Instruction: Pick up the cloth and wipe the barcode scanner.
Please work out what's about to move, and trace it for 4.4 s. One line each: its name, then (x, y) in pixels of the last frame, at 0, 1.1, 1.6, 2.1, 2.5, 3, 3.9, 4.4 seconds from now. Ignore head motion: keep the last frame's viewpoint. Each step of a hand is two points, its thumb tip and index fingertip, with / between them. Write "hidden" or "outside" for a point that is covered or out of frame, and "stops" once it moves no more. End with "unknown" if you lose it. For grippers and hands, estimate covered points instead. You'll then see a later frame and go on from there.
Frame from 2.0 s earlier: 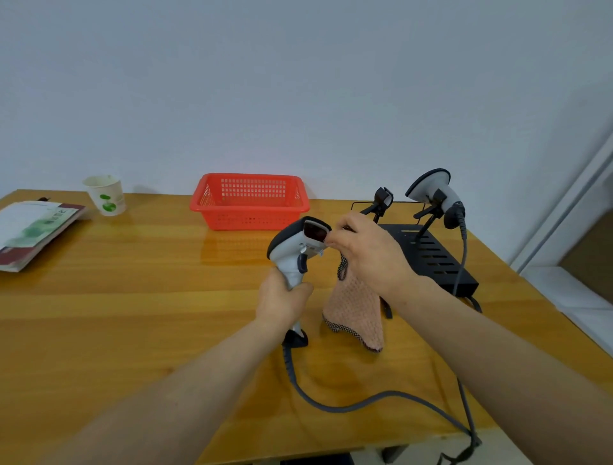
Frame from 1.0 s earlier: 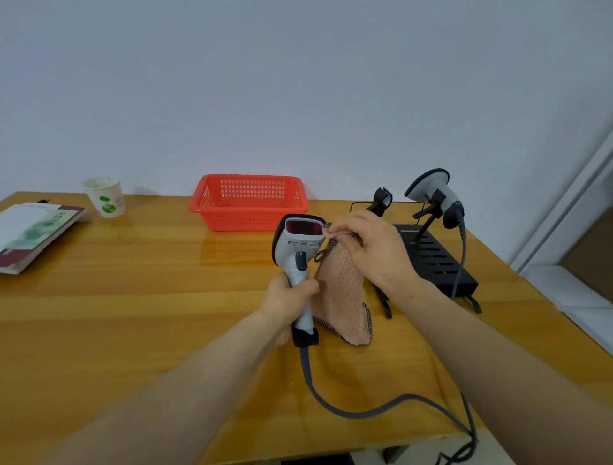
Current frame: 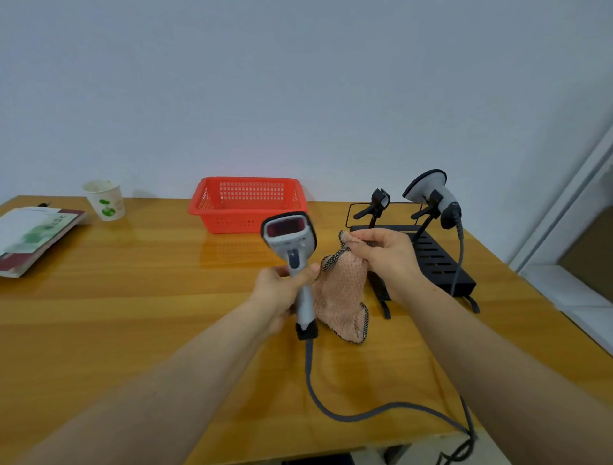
gray and black barcode scanner: (297, 264) (301, 269) (296, 280) (302, 270) (301, 264) (310, 252) (289, 249) (323, 222)
pink cloth with dark trim: (342, 290) (360, 272) (353, 307) (340, 288) (338, 292) (339, 281) (337, 308) (338, 303)
left hand: (318, 264)/(300, 270) (323, 270)/(317, 265) (315, 293)/(310, 279) (324, 291)/(322, 275) (322, 285)/(321, 267) (327, 272)/(326, 257) (306, 270)/(303, 257) (341, 243)/(339, 231)
right hand: (344, 237)/(347, 233) (366, 219)/(361, 214) (356, 265)/(351, 260) (319, 239)/(310, 249) (318, 258)/(317, 255) (320, 242)/(317, 236) (333, 288)/(328, 287) (329, 269)/(329, 275)

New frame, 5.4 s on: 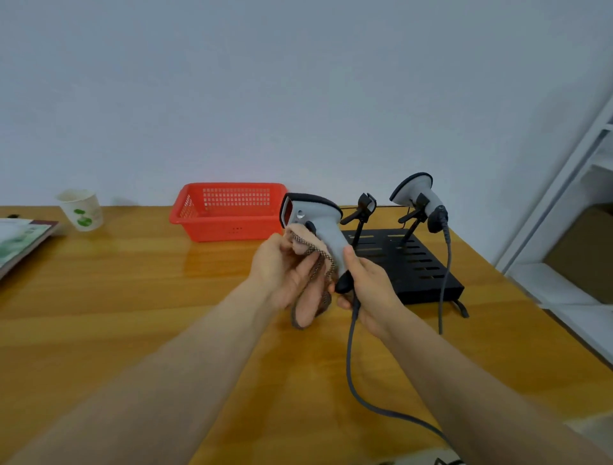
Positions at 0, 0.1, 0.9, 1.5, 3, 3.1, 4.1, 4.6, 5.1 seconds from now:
gray and black barcode scanner: (328, 233) (322, 238) (298, 234) (295, 243) (317, 255) (315, 256) (325, 245) (316, 223) (306, 229)
pink cloth with dark trim: (311, 273) (315, 271) (289, 267) (304, 297) (289, 275) (289, 276) (304, 261) (308, 242) (313, 256)
left hand: (296, 244)/(305, 237) (304, 239)/(310, 236) (295, 228)/(298, 235) (324, 267)/(318, 265) (299, 233)/(305, 242) (299, 237)/(303, 243) (319, 281)/(303, 299) (330, 269)/(326, 273) (327, 276)/(312, 287)
right hand: (343, 248)/(332, 266) (334, 249)/(324, 255) (297, 251)/(298, 229) (317, 226)/(293, 246) (318, 246)/(309, 257) (316, 248)/(306, 258) (328, 238)/(315, 250) (345, 218)/(306, 245) (350, 206)/(294, 240)

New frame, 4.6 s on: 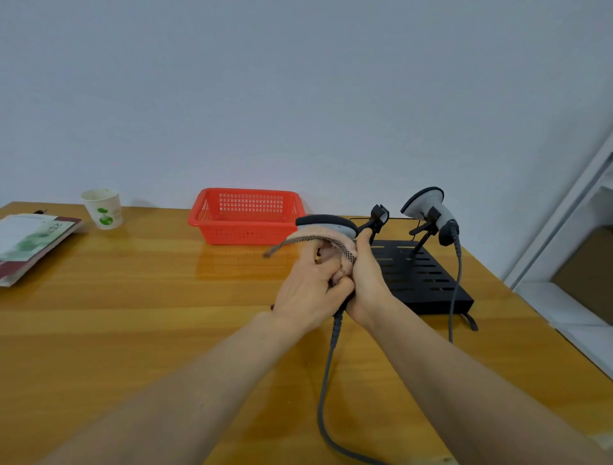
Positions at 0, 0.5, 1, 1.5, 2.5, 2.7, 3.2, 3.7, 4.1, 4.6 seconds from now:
gray and black barcode scanner: (335, 232) (326, 237) (342, 248) (344, 242) (337, 246) (331, 255) (321, 262) (323, 267) (320, 280) (327, 277)
pink cloth with dark trim: (328, 249) (333, 263) (334, 279) (320, 320) (319, 320) (319, 288) (310, 305) (307, 297) (298, 303) (306, 293)
left hand: (348, 276)/(345, 280) (344, 283)/(330, 293) (332, 303)/(321, 324) (338, 277)/(341, 298) (331, 268)/(348, 285) (320, 250)/(340, 255) (307, 257)/(325, 260) (280, 241)/(323, 252) (279, 254)/(315, 267) (292, 256)/(319, 268)
right hand: (363, 228)/(325, 253) (368, 217)/(314, 247) (340, 238)/(326, 256) (360, 222)/(330, 252) (327, 256)/(319, 260) (319, 271)/(310, 266) (316, 277)/(309, 272) (315, 273)/(308, 287) (314, 288)/(306, 298) (327, 276)/(317, 282)

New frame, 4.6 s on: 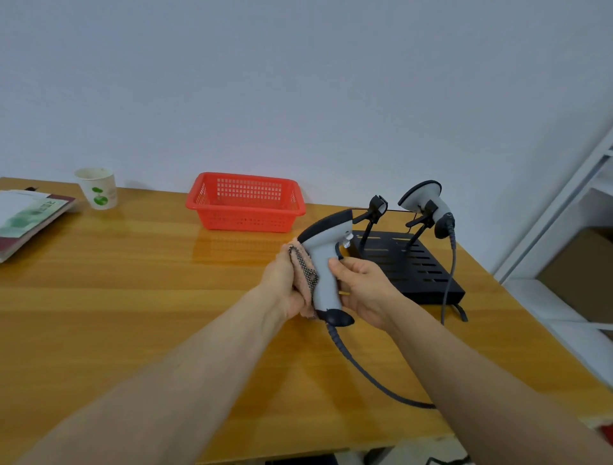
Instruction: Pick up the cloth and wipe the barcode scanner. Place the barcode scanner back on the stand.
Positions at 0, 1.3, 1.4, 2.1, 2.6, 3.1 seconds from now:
gray and black barcode scanner: (326, 263) (366, 233) (370, 232) (389, 234) (418, 201) (398, 179)
pink cloth with dark trim: (304, 278) (334, 290) (334, 290) (349, 296) (311, 283) (302, 291)
left hand: (292, 241)/(318, 254) (330, 268)/(343, 279) (334, 263)/(342, 278) (355, 262)/(360, 273) (319, 253)/(324, 259) (344, 201)/(350, 210)
right hand: (327, 261)/(316, 267) (346, 252)/(352, 240) (352, 252)/(348, 237) (366, 258)/(372, 251) (411, 208)/(407, 211) (402, 179)/(396, 189)

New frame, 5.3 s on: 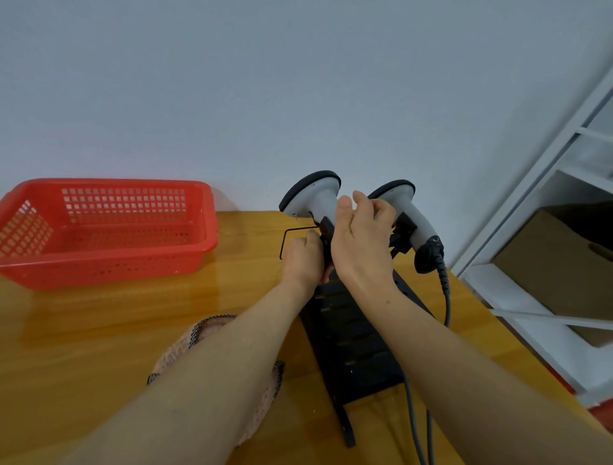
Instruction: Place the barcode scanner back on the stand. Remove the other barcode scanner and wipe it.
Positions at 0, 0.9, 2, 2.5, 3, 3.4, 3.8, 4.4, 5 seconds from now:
gray and black barcode scanner: (323, 206) (345, 245) (324, 216) stops
pink cloth with dark trim: (213, 360) (213, 360) (213, 360) (213, 360) (213, 360) (213, 360) (213, 360) (213, 360) (220, 344)
gray and black barcode scanner: (407, 217) (405, 218) (406, 217) (412, 200) (450, 191) (497, 176) (399, 214) (322, 274) (299, 281)
left hand: (313, 244)/(321, 248) (337, 142)/(357, 171) (379, 221)/(400, 243) (382, 225)/(384, 234) (384, 197)/(373, 206) (513, 156)/(485, 201) (461, 188)/(358, 204) (231, 333)/(232, 338) (220, 310)/(207, 351)
right hand: (347, 194)/(360, 183) (427, 200)/(434, 191) (420, 222)/(420, 221) (429, 201)/(453, 191) (487, 189)/(494, 188) (505, 204)/(562, 168) (404, 284)/(467, 204) (299, 330)/(313, 310) (270, 272)/(282, 290)

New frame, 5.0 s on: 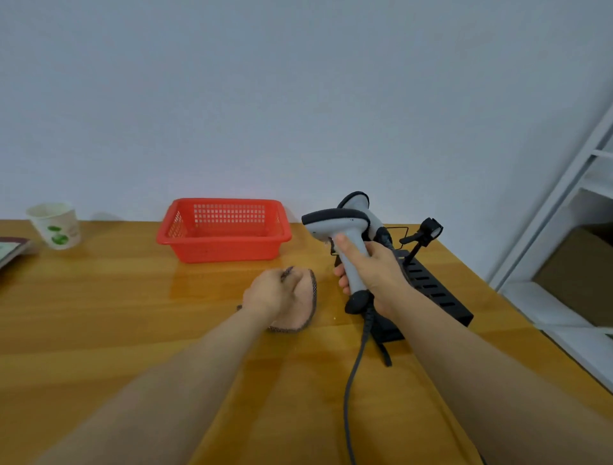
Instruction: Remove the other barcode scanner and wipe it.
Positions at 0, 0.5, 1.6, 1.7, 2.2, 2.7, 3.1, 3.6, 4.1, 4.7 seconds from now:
pink cloth with dark trim: (292, 302) (283, 286) (279, 260) (287, 278) (287, 282) (303, 299) (277, 330) (291, 341) (311, 304) (299, 306)
gray and black barcode scanner: (349, 248) (309, 247) (305, 257) (305, 258) (309, 265) (312, 263) (317, 258) (316, 256) (324, 248) (324, 251)
left hand: (300, 267)/(292, 292) (279, 253)/(285, 262) (280, 248)/(281, 234) (288, 254)/(288, 232) (287, 245)/(293, 227) (315, 285)/(320, 295) (280, 290)/(276, 312) (315, 308)/(301, 328) (313, 319)/(323, 301) (296, 316)/(308, 298)
right hand: (335, 233)/(339, 250) (316, 224)/(305, 249) (325, 224)/(297, 261) (323, 227)/(295, 261) (327, 225)/(294, 264) (330, 215)/(304, 263) (299, 249)/(306, 265) (298, 246)/(305, 259) (306, 243)/(314, 257) (301, 244)/(311, 260)

